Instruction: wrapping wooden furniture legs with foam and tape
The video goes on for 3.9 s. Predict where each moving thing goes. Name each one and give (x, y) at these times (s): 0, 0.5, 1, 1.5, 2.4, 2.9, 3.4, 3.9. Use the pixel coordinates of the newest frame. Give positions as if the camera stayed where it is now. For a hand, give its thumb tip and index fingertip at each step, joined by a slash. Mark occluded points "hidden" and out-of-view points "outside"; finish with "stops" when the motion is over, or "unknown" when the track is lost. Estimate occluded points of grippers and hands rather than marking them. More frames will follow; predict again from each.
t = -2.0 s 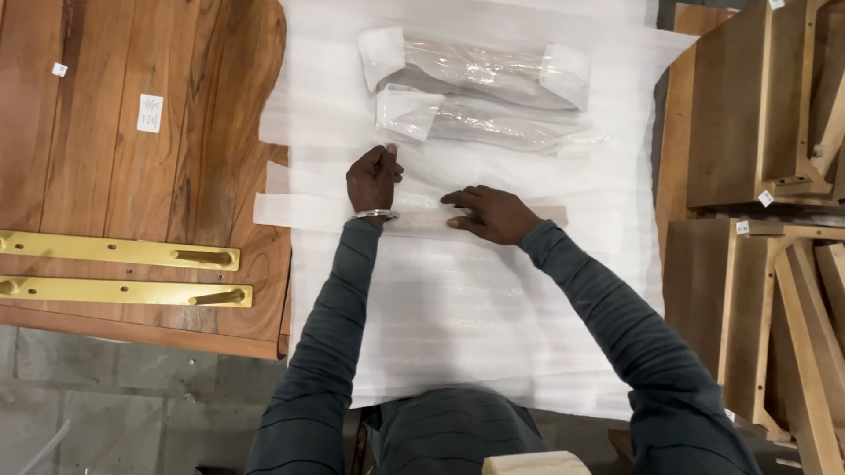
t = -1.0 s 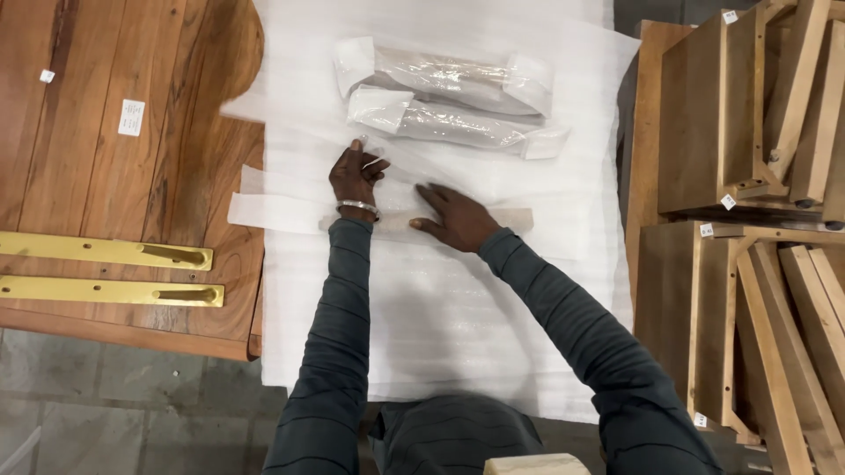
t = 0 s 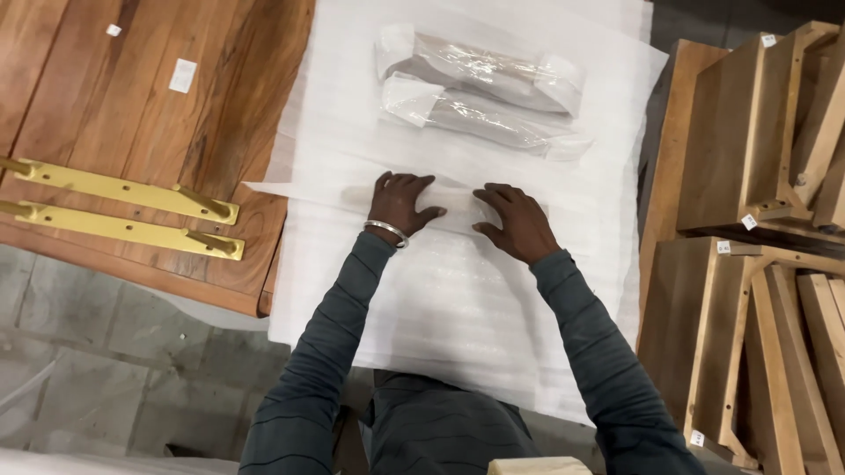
tapered wooden furniture leg: (445, 206) (446, 231) (441, 247) (437, 249) (450, 233) (448, 233) (452, 231) (454, 225)
white foam wrapping sheet: (436, 205) (442, 215) (436, 228) (428, 230) (441, 223) (439, 222) (440, 222) (444, 217)
left hand: (443, 210)/(429, 180) (428, 246)/(432, 225) (419, 263)/(418, 259) (422, 251)/(423, 247) (445, 217)/(435, 215) (440, 210)/(439, 198) (435, 237)/(438, 215) (445, 224)/(444, 210)
right hand: (476, 227)/(477, 193) (472, 255)/(467, 226) (465, 258)/(468, 242) (463, 267)/(469, 252) (470, 238)/(474, 226) (468, 251)/(468, 226) (467, 248)/(471, 222) (461, 208)/(463, 199)

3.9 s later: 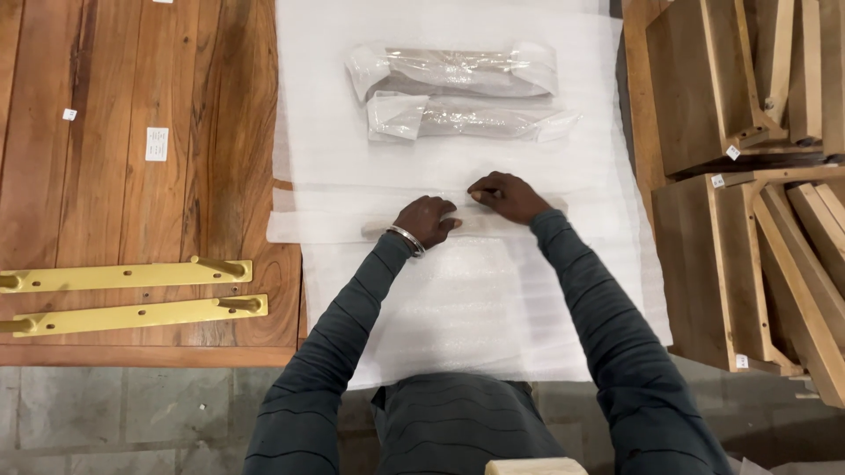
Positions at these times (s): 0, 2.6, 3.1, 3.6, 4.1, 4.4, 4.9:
tapered wooden furniture leg: (465, 222) (482, 235) (481, 235) (478, 236) (482, 236) (478, 229) (487, 241)
white foam wrapping sheet: (456, 215) (472, 241) (473, 239) (471, 240) (475, 240) (470, 234) (479, 245)
roll of clear packing tape: (535, 467) (510, 377) (510, 273) (507, 267) (509, 275) (499, 261) (475, 204)
left hand: (458, 222)/(452, 209) (468, 248)/(454, 235) (470, 253)/(460, 231) (469, 256)/(477, 205) (471, 253)/(479, 220) (469, 242)/(471, 225) (464, 265)/(470, 229)
right hand: (472, 203)/(469, 194) (558, 353)/(556, 346) (480, 225)/(504, 248) (466, 237)/(507, 256) (491, 219)/(505, 247) (489, 255)/(506, 224) (483, 253)/(494, 240)

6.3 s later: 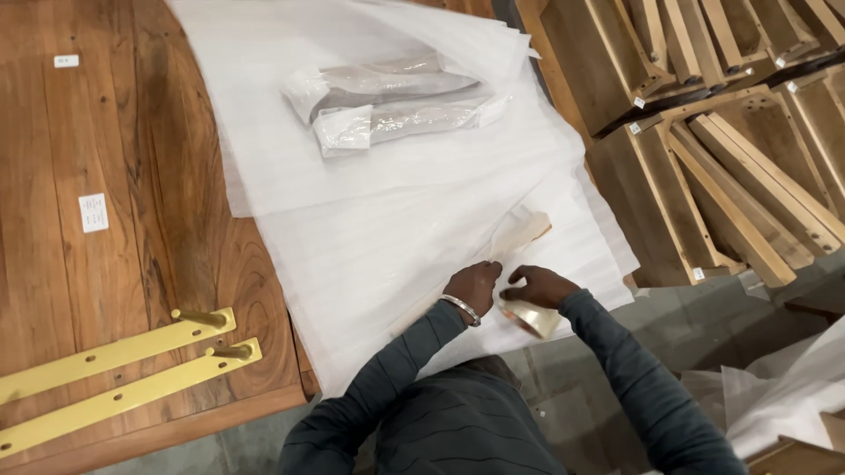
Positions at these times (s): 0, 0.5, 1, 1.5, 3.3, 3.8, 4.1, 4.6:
tapered wooden furniture leg: (470, 276) (483, 275) (485, 275) (481, 278) (497, 268) (480, 291) (479, 259) (471, 267)
white foam wrapping sheet: (465, 280) (477, 278) (479, 279) (476, 282) (481, 283) (468, 294) (465, 262) (455, 269)
roll of clear packing tape: (531, 315) (543, 325) (543, 328) (533, 330) (606, 390) stops
left hand: (491, 283)/(495, 275) (516, 287)/(518, 275) (513, 295)/(515, 288) (510, 297)/(508, 294) (532, 265)/(503, 236) (526, 298)/(511, 252) (464, 289)/(428, 289) (381, 285)/(386, 278)
right hand: (504, 294)/(515, 280) (516, 297)/(524, 299) (518, 302)/(514, 305) (514, 298)/(515, 300) (759, 379)/(758, 317) (544, 283)/(525, 237) (531, 269)/(508, 244) (494, 257)/(476, 232)

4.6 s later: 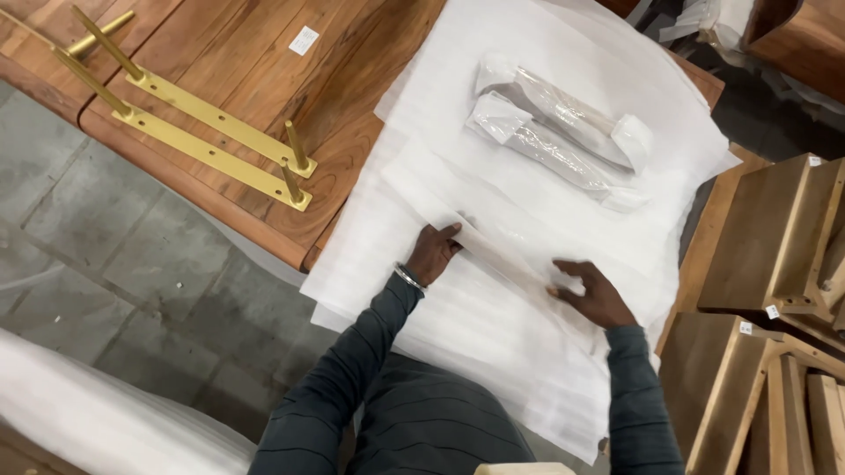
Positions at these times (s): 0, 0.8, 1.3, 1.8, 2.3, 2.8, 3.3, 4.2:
tapered wooden furniture leg: (528, 278) (541, 279) (538, 276) (536, 275) (533, 258) (523, 249) (519, 248) (512, 245)
white foam wrapping sheet: (515, 268) (536, 275) (548, 284) (549, 283) (540, 262) (528, 253) (523, 251) (517, 249)
roll of clear packing tape: (524, 470) (524, 470) (524, 470) (575, 433) (551, 282) (557, 286) (560, 292) (557, 299)
left hand: (457, 223)/(464, 224) (462, 218)/(470, 215) (489, 256)/(498, 220) (511, 272)/(503, 236) (502, 287)/(505, 245) (490, 293)/(503, 256) (479, 274)/(490, 264) (478, 242)/(475, 218)
right hand: (552, 290)/(557, 263) (462, 237)/(464, 224) (568, 241)/(584, 230) (653, 468)/(648, 429) (514, 216)/(521, 228) (495, 222)/(515, 235) (502, 235)/(512, 247) (507, 238)/(517, 245)

